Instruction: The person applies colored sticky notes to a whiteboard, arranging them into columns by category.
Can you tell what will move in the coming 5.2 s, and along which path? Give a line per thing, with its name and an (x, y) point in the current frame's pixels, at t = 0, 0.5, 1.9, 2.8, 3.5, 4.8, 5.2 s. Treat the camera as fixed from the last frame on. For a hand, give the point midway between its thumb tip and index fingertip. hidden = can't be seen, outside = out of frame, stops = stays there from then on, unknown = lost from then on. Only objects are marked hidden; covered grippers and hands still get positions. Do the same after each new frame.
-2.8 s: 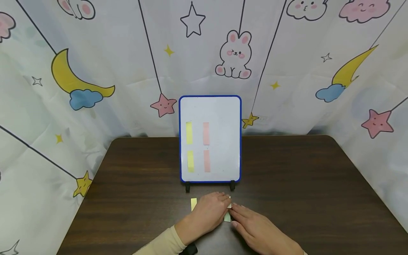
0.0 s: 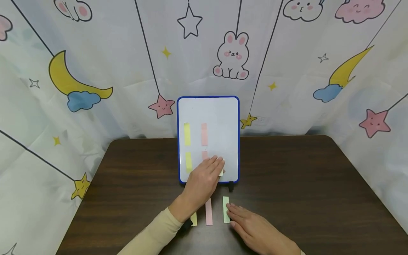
light green sticky note strip: (222, 172) (220, 159) (227, 134) (227, 136) (226, 136) (223, 129) (223, 129)
left hand: (224, 168) (222, 153) (226, 129) (227, 131) (227, 132) (227, 139) (227, 144)
right hand: (229, 219) (229, 219) (229, 219) (228, 218) (233, 189) unknown

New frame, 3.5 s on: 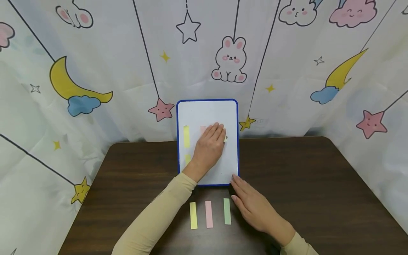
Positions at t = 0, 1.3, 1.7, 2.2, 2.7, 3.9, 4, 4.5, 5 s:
left hand: (226, 134) (226, 142) (226, 146) (226, 152) unknown

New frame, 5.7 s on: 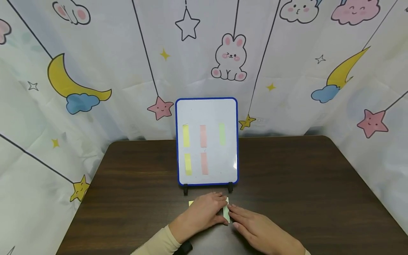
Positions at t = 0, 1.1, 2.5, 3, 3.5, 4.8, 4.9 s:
light green sticky note strip: (226, 210) (227, 206) (227, 201) (227, 198) (226, 193) (225, 176) (225, 175)
left hand: (229, 214) (231, 206) (229, 203) (230, 198) (230, 194) (226, 174) (226, 172)

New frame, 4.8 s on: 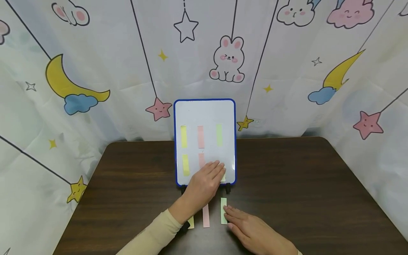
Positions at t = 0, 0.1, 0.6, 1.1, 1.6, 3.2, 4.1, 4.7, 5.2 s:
light green sticky note strip: (223, 176) (223, 175) (221, 166) (222, 165) (223, 166) (222, 167) (222, 169) (221, 162) (221, 162)
left hand: (224, 174) (224, 173) (222, 163) (222, 161) (223, 163) (223, 165) (223, 167) (222, 171) (222, 174)

